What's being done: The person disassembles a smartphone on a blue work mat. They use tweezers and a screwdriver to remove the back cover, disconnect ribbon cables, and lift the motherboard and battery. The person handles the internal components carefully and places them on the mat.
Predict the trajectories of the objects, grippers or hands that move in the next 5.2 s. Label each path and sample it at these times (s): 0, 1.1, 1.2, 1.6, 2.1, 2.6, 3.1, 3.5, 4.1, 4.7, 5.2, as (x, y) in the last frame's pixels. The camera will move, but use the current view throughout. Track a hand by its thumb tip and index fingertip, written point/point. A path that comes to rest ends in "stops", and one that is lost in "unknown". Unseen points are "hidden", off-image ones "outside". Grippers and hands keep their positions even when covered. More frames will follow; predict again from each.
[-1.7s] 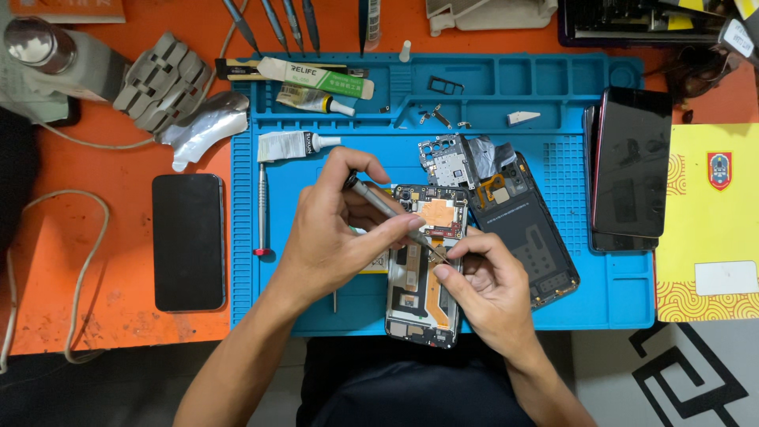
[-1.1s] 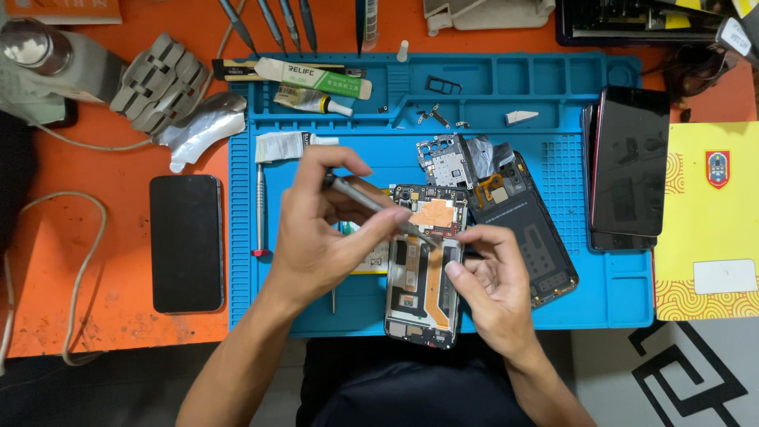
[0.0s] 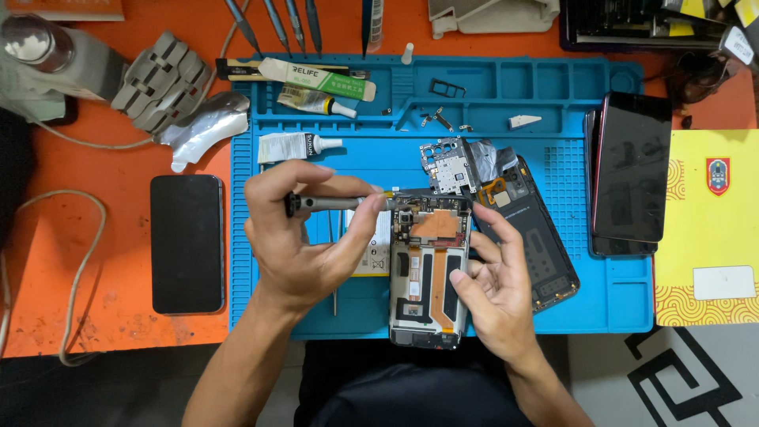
gray screwdriver with black cap: (350, 204) (417, 244) (419, 244) (424, 243) (425, 244) (422, 235) (419, 225) (417, 218) hidden hidden hidden
left hand: (379, 204)/(327, 180) (449, 260)/(421, 236) (451, 261)/(425, 237) (449, 260)/(427, 241) (451, 261)/(427, 240) (470, 272)/(455, 275) (455, 267)/(475, 259) (442, 233)/(427, 201) (451, 251)/(461, 234) (468, 294)/(472, 277) (455, 283)/(480, 275)

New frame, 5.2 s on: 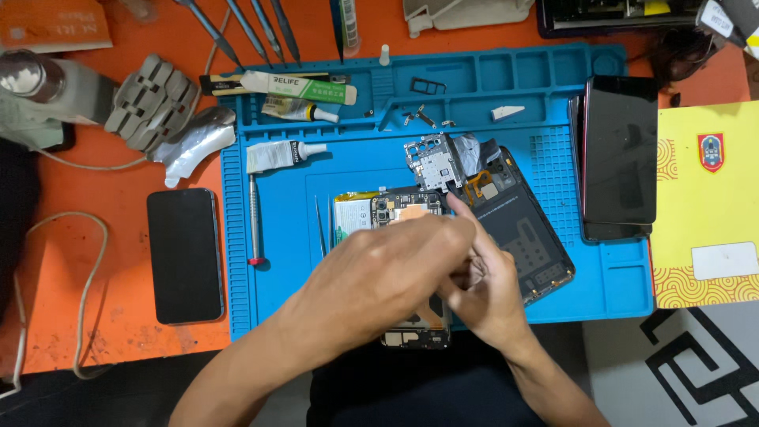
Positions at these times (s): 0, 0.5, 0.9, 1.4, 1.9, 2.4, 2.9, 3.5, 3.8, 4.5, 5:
gray screwdriver with black cap: hidden hidden hidden hidden hidden (375, 208) (379, 207) (391, 215) (388, 215) (288, 227) (296, 230)
small metal connector bracket: hidden hidden hidden hidden hidden hidden hidden (430, 235) (430, 235) (310, 175) (290, 188)
left hand: (436, 277)/(455, 268) (447, 228)/(436, 229) (415, 255)/(460, 215) (433, 230)/(416, 227) (428, 227)/(409, 202) (407, 209)/(360, 187) (406, 212)/(369, 183) (426, 236)/(401, 196) (420, 232)/(395, 192) (295, 238)/(284, 257) (302, 251)/(294, 249)
right hand: (430, 279)/(452, 204) (429, 275)/(453, 204) (426, 274)/(446, 214) (425, 271)/(444, 206) (426, 271)/(440, 210) (447, 258)/(450, 240) (449, 258)/(456, 251) (442, 264)/(452, 249) (440, 265)/(457, 235) (445, 274)/(467, 239) (450, 278)/(469, 244)

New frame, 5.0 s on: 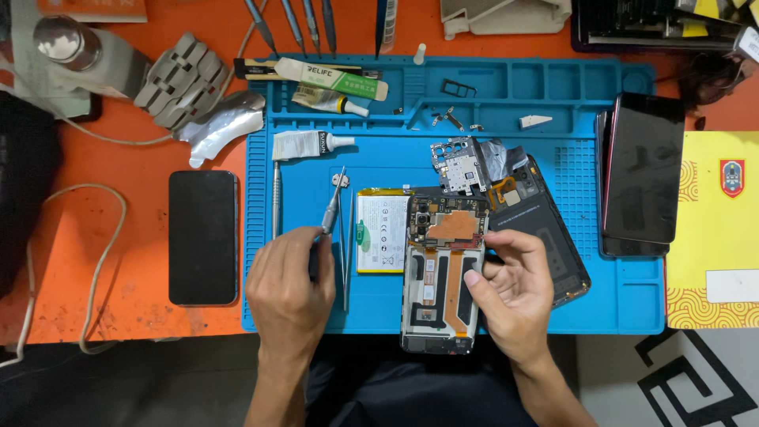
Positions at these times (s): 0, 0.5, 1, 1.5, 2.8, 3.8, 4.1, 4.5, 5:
gray screwdriver with black cap: (328, 218) (328, 222) (311, 214) (316, 219) stops
metal tweezers: (345, 251) (345, 251) (346, 243) (345, 241) (400, 268) (402, 270) (407, 271) (405, 278) (396, 273)
left hand: (327, 241)/(320, 238) (329, 242)/(322, 241) (370, 268)/(334, 283) (340, 275)/(328, 286) (395, 294)/(394, 272) (396, 296)/(394, 273) (407, 293)/(401, 274) (407, 301)/(406, 280) (393, 297)/(390, 275)
right hand: (472, 280)/(492, 248) (471, 278)/(470, 242) (470, 277)/(464, 258) (457, 280)/(466, 259) (459, 275)/(451, 262) stops

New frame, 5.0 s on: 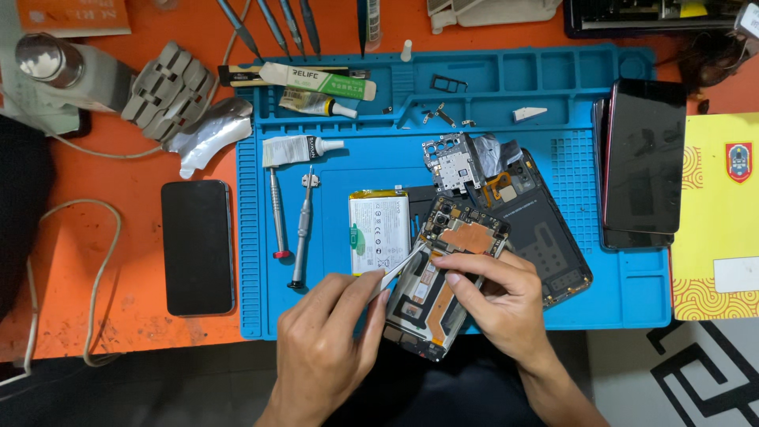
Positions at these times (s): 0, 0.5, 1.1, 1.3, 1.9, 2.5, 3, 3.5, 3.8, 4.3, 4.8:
metal tweezers: (388, 278) (387, 275) (395, 273) (397, 274) (388, 254) (390, 247) (407, 274) (427, 282) (430, 289) (435, 287) (435, 287)
left hand: (385, 302)/(380, 280) (384, 295)/(376, 283) (398, 299)/(385, 283) (401, 298)/(388, 289) (373, 263)/(376, 254) (381, 270)/(377, 251) (402, 305)/(401, 269) (417, 322)/(419, 289) (421, 323)/(426, 292) stops
right hand: (452, 279)/(443, 268) (452, 279)/(440, 270) (453, 282)/(443, 273) (450, 283)/(440, 274) (452, 285)/(440, 276) (459, 280)/(446, 278) (460, 275)/(503, 203) (474, 271)/(500, 211) (469, 274)/(499, 212) stops

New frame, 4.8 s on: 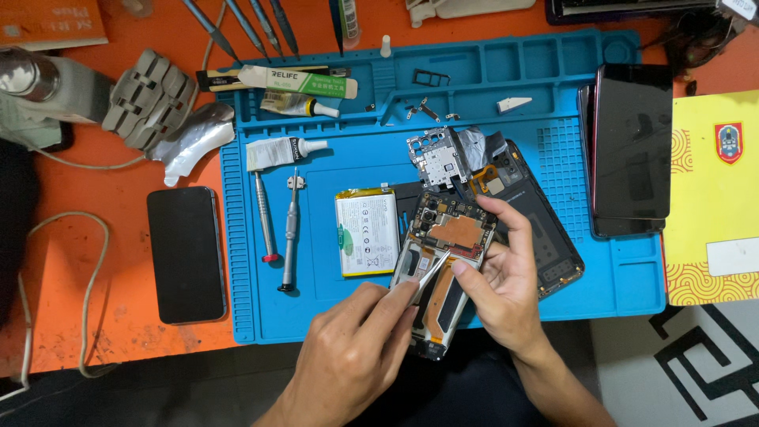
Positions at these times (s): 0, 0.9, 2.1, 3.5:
metal tweezers: (421, 283) (421, 280) (413, 282) (432, 268)
left hand: (412, 317)/(417, 289) (420, 314)/(418, 287) (405, 307)/(401, 283) (414, 279)/(418, 267)
right hand: (455, 269)/(483, 206) (455, 267)/(488, 205) (453, 269)/(479, 209) (458, 264)/(471, 219)

